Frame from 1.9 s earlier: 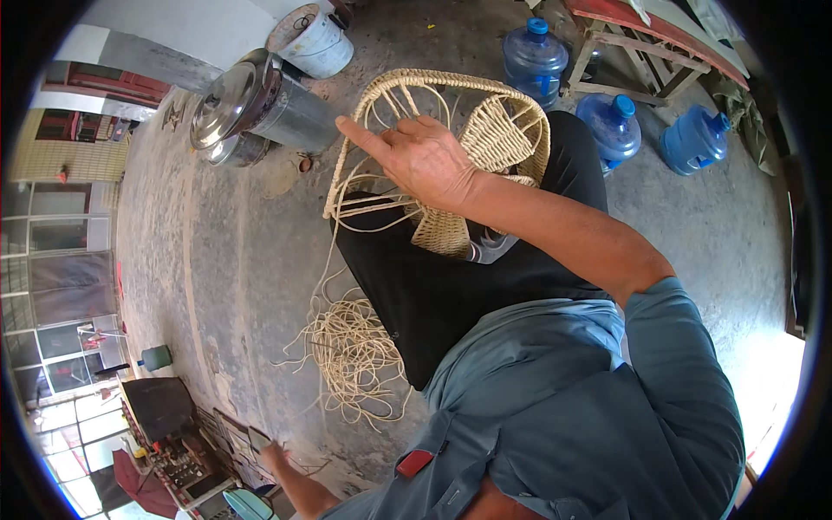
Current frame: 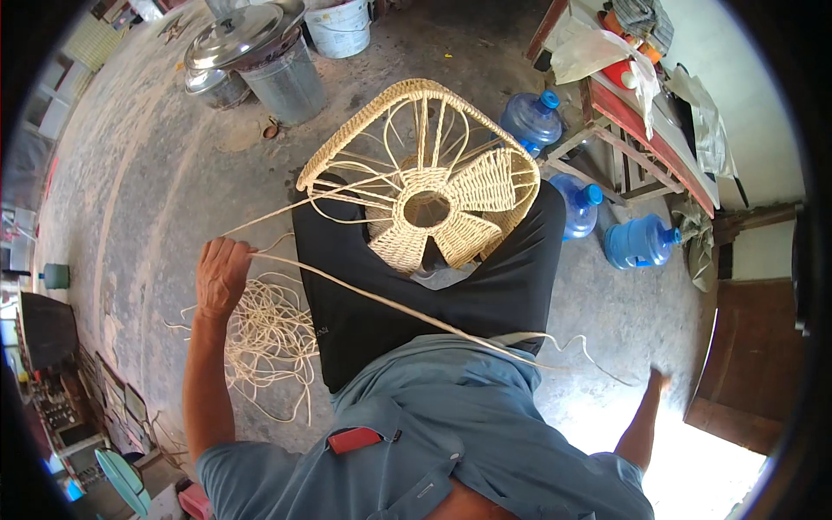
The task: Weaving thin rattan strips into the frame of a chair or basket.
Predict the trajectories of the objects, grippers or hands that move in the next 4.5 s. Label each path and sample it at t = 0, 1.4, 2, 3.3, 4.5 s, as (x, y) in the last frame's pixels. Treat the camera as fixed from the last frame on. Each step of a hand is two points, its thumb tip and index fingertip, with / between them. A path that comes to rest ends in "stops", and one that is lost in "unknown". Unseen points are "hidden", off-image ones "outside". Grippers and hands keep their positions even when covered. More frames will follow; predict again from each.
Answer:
woven rattan basket frame: (422, 179) (413, 175) (403, 167) stops
long thin rattan strand: (377, 299) (324, 345) (386, 317) (441, 144) (443, 303)
left hand: (249, 257)/(249, 252) (96, 282)/(94, 286) (328, 450)/(333, 456) (398, 187)/(408, 168) (404, 182)/(418, 157)
right hand: (655, 367)/(668, 371) (374, 168)/(383, 144) (390, 144)/(398, 109) (501, 153)/(497, 144) (443, 147)/(463, 89)

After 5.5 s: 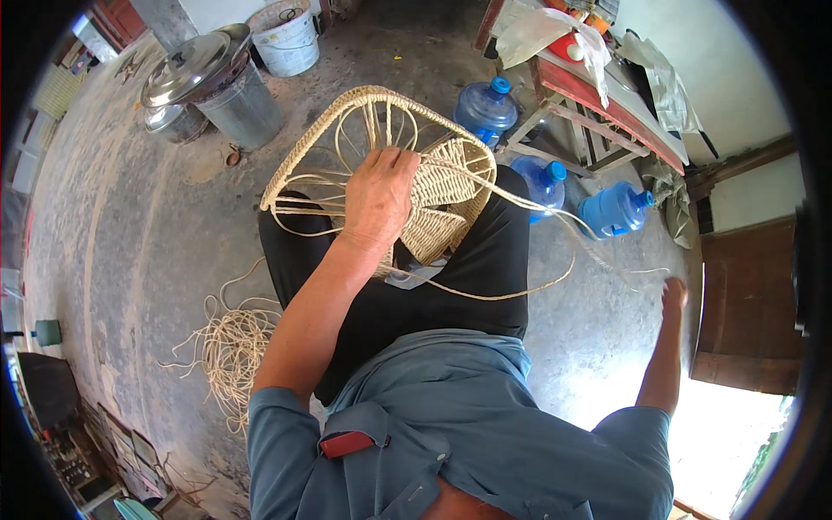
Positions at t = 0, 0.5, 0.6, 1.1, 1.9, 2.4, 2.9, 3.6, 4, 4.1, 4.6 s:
woven rattan basket frame: (383, 179) (397, 183) (396, 181) (410, 175) (398, 181) (390, 181) (401, 179) (380, 180) stops
long thin rattan strand: (526, 205) (514, 198) (516, 200) (605, 224) (482, 154) (329, 202) (296, 267) (356, 251) (336, 284) (335, 283) (376, 265)
left hand: (408, 170)/(412, 164) (397, 170)/(397, 161) (395, 168)/(394, 159) (413, 158)/(410, 148) (393, 156)/(385, 153) (278, 234)/(279, 218) (165, 451)/(155, 443) (303, 290)/(293, 279) (260, 331)/(254, 331) (311, 321)/(303, 317) (387, 165)/(385, 152)
right hand: (667, 277)/(668, 275) (419, 174)/(416, 159) (426, 168)/(420, 155) (681, 288)/(680, 288) (565, 214)/(567, 204) (389, 186)/(390, 167) (409, 171)/(412, 162) (416, 165)/(417, 155) (414, 167)/(418, 157) (412, 166)/(416, 158) (399, 173)/(402, 165)

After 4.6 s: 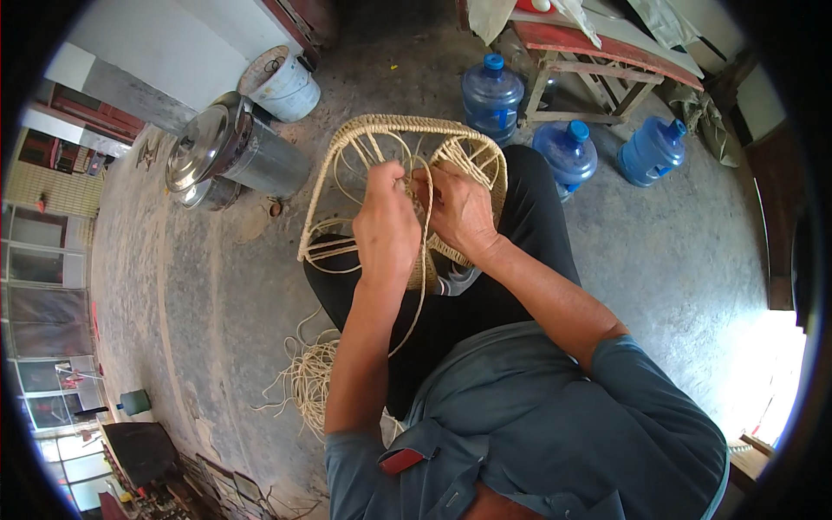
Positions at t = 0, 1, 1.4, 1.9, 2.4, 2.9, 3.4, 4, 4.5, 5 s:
long thin rattan strand: (422, 279) (391, 313) (375, 312) stops
left hand: (403, 185)/(396, 174) (733, 400)/(739, 393) outside/(691, 514) outside outside outside (348, 501)/(346, 513) (314, 437)/(305, 440) (324, 352)/(314, 341) unknown
right hand: (420, 188)/(420, 178) (438, 180)/(443, 174) (381, 265)/(382, 265) (287, 421)/(266, 434) (307, 441)/(288, 439) (322, 427)/(306, 428) (322, 416)/(307, 411) (329, 415)/(311, 412) (322, 405)/(312, 404) (323, 364)/(304, 361)

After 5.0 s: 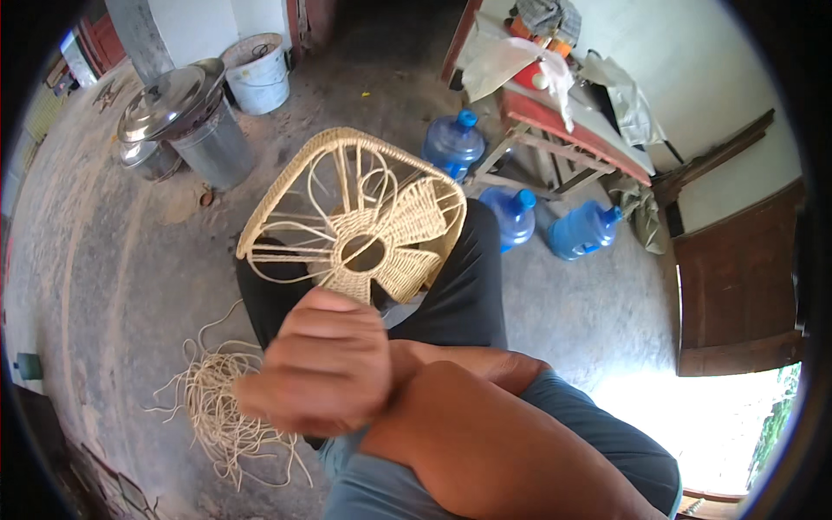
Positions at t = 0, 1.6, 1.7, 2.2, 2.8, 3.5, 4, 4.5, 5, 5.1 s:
long thin rattan strand: (351, 256) (325, 314) (325, 315) (320, 322) (339, 203) (205, 293) (272, 293) (309, 289) (245, 311) (233, 321)
left hand: outside (320, 212)/(325, 222) (318, 210)/(324, 219) (338, 179)/(338, 171) (317, 224)/(317, 186) (107, 360)/(98, 350) (206, 287)/(198, 267) (286, 231)/(275, 234) (67, 412)/(65, 421) (68, 428)/(66, 435)
right hand: (261, 391)/(244, 386) (365, 238)/(354, 210) (362, 241)/(349, 212) (348, 256)/(342, 205) (346, 250)/(343, 212) (350, 246)/(340, 214) (353, 246)/(342, 215) (357, 248)/(343, 217) (375, 246)/(371, 211) (374, 245)/(369, 212)

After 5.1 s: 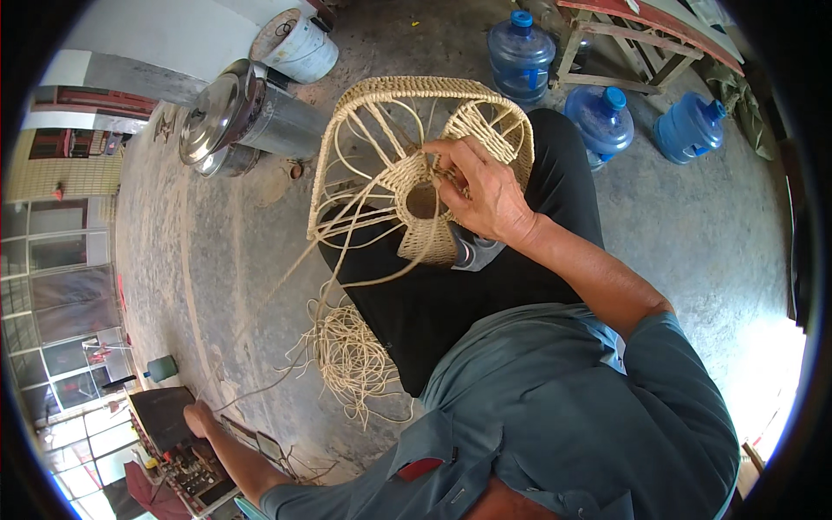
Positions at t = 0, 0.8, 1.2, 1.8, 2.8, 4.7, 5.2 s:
long thin rattan strand: (335, 273) (394, 244) (354, 252) (364, 207) (344, 197) (479, 329) (421, 341)
left hand: (198, 395)/(196, 402) (359, 185)/(354, 185) (219, 369)/(217, 370) (369, 241)/(354, 231) (322, 218)/(320, 227) (288, 314)/(285, 321) (255, 315)/(250, 327)
right hand: (447, 182)/(430, 149) (449, 176)/(440, 165) (458, 143)/(458, 133) (388, 178)/(391, 166) (380, 174)/(367, 136) (762, 298)/(764, 296) (393, 182)/(389, 169)

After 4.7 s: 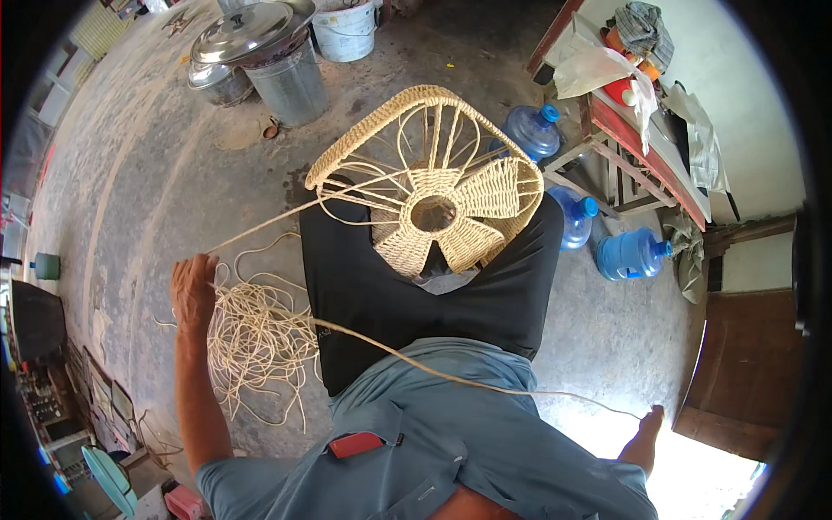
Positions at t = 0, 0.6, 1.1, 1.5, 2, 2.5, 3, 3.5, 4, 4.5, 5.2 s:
woven rattan basket frame: (429, 185) (433, 178) (436, 183) (438, 181) (457, 181) (443, 180) (440, 181) (443, 178) (442, 179) (451, 185) (431, 177)
long thin rattan strand: (397, 354) (372, 339) (362, 334) (348, 347) (400, 215) (459, 166) (500, 48) (457, 40) (472, 132) (609, 262) (579, 290)
left hand: (221, 257)/(214, 264) (190, 238)/(179, 250) (118, 265)/(114, 259) (155, 283)/(153, 281) (381, 207)/(382, 197) (414, 182)/(431, 162) (433, 161)/(436, 154) (434, 175)/(445, 161) (448, 178)/(465, 163) (467, 177)/(479, 167) (472, 175)/(477, 170)
right hand: (650, 406)/(652, 405) (428, 180)/(436, 167) (397, 162)/(410, 143) (386, 154)/(395, 126) (412, 158)/(425, 134) (500, 172)/(499, 160) (585, 105)/(596, 92) (466, 167)/(477, 106) (502, 179)/(511, 141) (698, 357)/(704, 348) (662, 443)/(666, 440)

